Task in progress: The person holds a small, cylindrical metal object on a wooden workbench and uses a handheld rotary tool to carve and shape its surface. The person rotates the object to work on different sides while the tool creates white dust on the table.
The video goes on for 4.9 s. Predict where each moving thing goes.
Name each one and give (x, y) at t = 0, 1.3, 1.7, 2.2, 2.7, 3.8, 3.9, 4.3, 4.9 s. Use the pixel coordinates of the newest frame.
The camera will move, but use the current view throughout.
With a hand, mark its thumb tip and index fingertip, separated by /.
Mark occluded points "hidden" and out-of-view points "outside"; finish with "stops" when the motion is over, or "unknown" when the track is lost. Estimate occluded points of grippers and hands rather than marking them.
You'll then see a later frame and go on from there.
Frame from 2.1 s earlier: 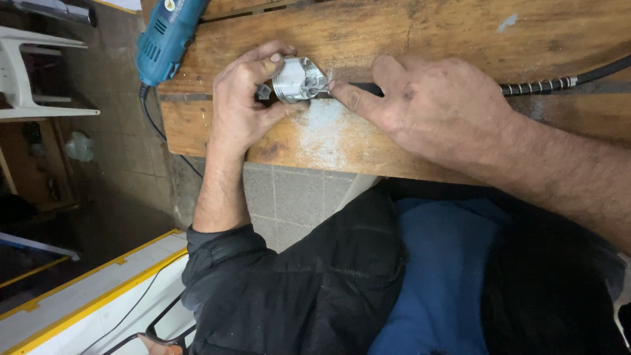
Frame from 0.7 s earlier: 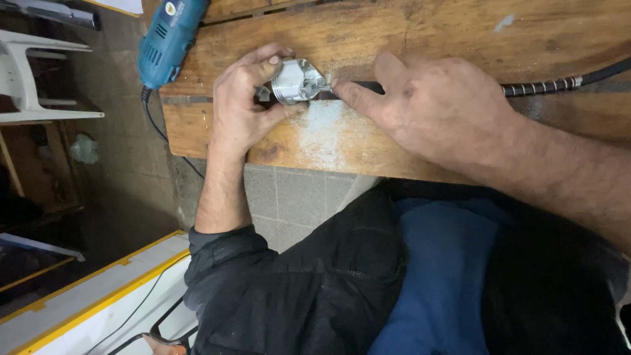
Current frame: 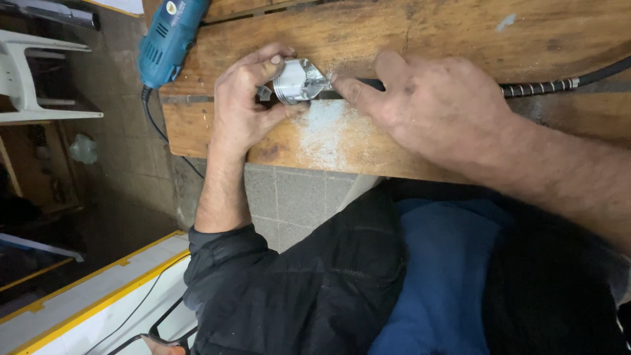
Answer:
left hand: (311, 107)/(277, 69) (312, 105)/(279, 72) (312, 105)/(280, 70) (312, 105)/(278, 70) (311, 105)/(279, 69) (312, 105)/(278, 65) (313, 105)/(277, 67) (309, 108)/(278, 68) (309, 109)/(282, 54)

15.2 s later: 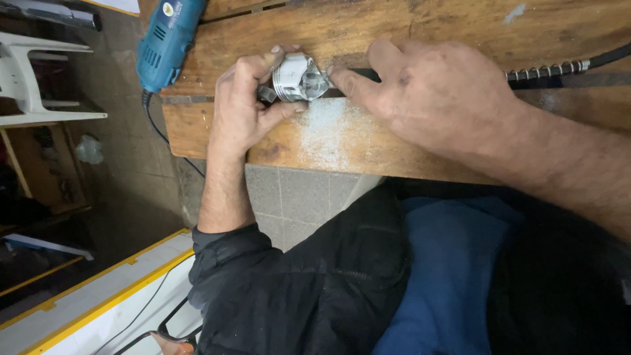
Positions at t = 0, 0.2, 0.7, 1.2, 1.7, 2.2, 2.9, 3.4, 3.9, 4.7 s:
black flex-shaft rotary tool handpiece: (369, 74) (370, 77) (372, 78) (373, 76) (375, 75) (376, 76) (377, 78) stops
left hand: (308, 108)/(273, 60) (307, 112)/(273, 59) (307, 111)/(273, 58) (307, 111)/(273, 62) (306, 111)/(272, 58) (308, 109)/(274, 62) (308, 113)/(277, 61) (308, 111)/(277, 72) stops
right hand: (381, 91)/(342, 65) (381, 93)/(342, 71) (382, 89)/(343, 72) (383, 91)/(344, 70) (386, 95)/(347, 72) (386, 93)/(348, 72) (385, 97)/(346, 74) (387, 94)/(348, 72) (385, 95)/(350, 72) (384, 99)/(349, 81)

